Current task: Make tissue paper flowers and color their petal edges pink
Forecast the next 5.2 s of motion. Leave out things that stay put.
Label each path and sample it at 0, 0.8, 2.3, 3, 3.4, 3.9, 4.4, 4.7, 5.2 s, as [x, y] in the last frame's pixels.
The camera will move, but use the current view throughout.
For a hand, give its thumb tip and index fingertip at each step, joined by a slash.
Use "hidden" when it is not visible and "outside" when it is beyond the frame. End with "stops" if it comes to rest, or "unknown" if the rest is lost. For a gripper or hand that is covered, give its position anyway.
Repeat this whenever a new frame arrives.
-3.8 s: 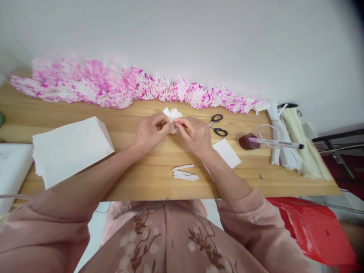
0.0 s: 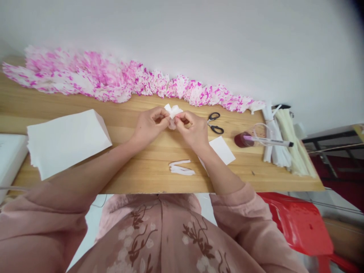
right hand: [177, 119]/[174, 123] [175, 120]/[174, 122] [176, 120]/[170, 113] [176, 116]/[174, 116] [179, 112]/[178, 116] [175, 116]/[173, 119] [180, 115]/[179, 113] [177, 115]/[178, 117] [175, 117]/[174, 119]

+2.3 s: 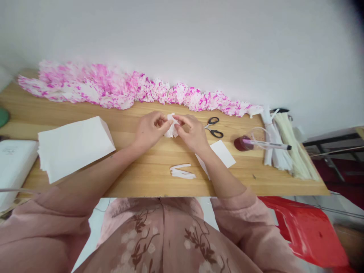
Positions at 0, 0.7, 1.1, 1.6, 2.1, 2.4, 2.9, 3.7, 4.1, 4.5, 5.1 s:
right hand: [176, 125]/[171, 119] [176, 121]/[174, 122] [179, 117]/[178, 121] [175, 122]/[173, 124] [179, 120]/[179, 119] [177, 120]/[178, 123] [175, 122]/[175, 125] [178, 120]/[178, 122] [177, 121]/[176, 122] [178, 119]/[178, 123] [179, 118]/[179, 121]

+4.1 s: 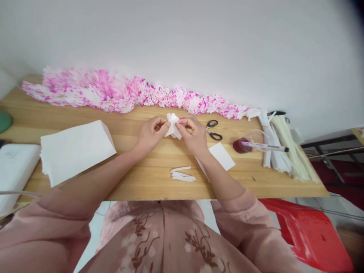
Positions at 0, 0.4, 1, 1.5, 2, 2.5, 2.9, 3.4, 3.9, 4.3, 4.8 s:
left hand: [170, 124]/[167, 129] [168, 122]/[166, 128] [169, 125]/[169, 130] [170, 125]/[166, 132] [169, 124]/[166, 132] [170, 121]/[164, 131] [168, 115]/[163, 126] [169, 117]/[166, 126] [172, 123]/[167, 124] stops
right hand: [177, 124]/[176, 126] [178, 123]/[178, 126] [179, 121]/[179, 124] [176, 125]/[176, 128] [182, 120]/[180, 124] [185, 117]/[185, 121] [186, 119]/[183, 123] [176, 125]/[178, 125] [181, 120]/[181, 124] [179, 123]/[181, 123] [167, 131]/[173, 122]

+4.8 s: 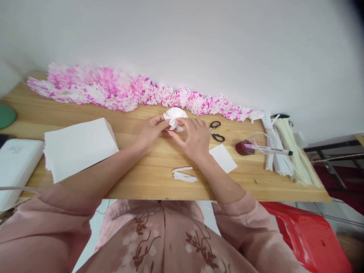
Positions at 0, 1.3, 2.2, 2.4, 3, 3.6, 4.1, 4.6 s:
white tissue paper flower: [175, 118] [177, 118] [180, 122] [177, 119] [175, 118] [177, 114] [168, 110] [176, 124]
left hand: [175, 121]/[172, 121] [180, 128]/[172, 125] [178, 129]/[174, 128] [175, 127]/[171, 125] [174, 125]/[170, 124] [173, 121]/[170, 119] [169, 122]/[170, 111] [177, 130]/[174, 128]
right hand: [170, 130]/[175, 122] [184, 121]/[183, 123] [192, 116]/[190, 118] [188, 119]/[187, 120] [190, 118]/[190, 121] [198, 116]/[197, 118] [179, 125]/[177, 125] [174, 133]/[174, 130]

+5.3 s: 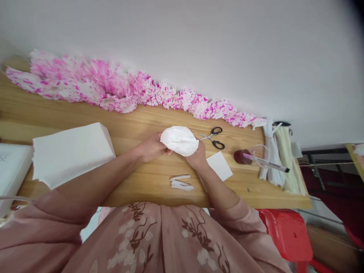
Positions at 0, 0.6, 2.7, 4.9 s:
white tissue paper flower: [180, 140] [177, 138] [174, 127] [179, 144]
left hand: [179, 148]/[172, 148] [177, 140]/[172, 141] [168, 133]/[171, 137] [179, 151]/[173, 151]
right hand: [172, 149]/[175, 140] [171, 148]/[176, 132] [198, 134]/[196, 133] [174, 147]/[177, 144]

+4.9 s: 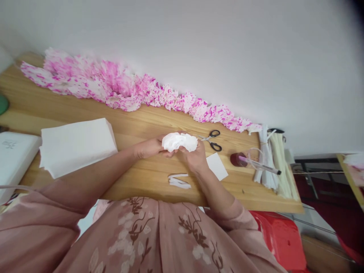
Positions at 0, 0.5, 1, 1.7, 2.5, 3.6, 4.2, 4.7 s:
white tissue paper flower: [180, 142] [177, 124] [179, 134] [177, 131] [177, 137] stops
left hand: [179, 148]/[173, 149] [177, 131]/[172, 142] [179, 139]/[169, 146] [173, 137]/[175, 139] [175, 142]/[176, 143] unknown
right hand: [174, 144]/[178, 143] [174, 139]/[174, 137] [177, 143]/[175, 143] [196, 132]/[193, 125] [187, 135]/[186, 137] [188, 138]/[183, 136] [185, 145]/[182, 146] [188, 144]/[185, 145]

